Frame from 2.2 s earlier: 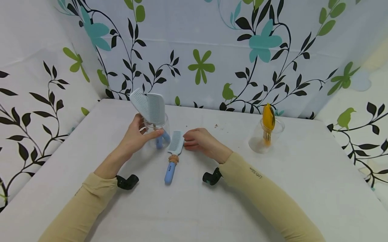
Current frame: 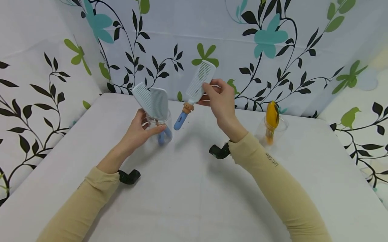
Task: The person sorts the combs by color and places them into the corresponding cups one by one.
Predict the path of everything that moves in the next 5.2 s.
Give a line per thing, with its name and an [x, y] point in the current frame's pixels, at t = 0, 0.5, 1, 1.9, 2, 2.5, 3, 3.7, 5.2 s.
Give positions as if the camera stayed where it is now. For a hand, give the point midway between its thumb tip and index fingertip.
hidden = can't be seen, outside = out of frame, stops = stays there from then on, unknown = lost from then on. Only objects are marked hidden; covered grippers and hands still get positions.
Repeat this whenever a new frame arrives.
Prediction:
light blue comb with a bear-decorated blue handle: [193, 97] [193, 81] [179, 83] [162, 101] [161, 104] [162, 108] [162, 109] stops
right hand: [200, 85] [201, 70] [186, 72] [160, 86] [159, 89] [160, 94] [160, 96] [162, 98] [158, 95]

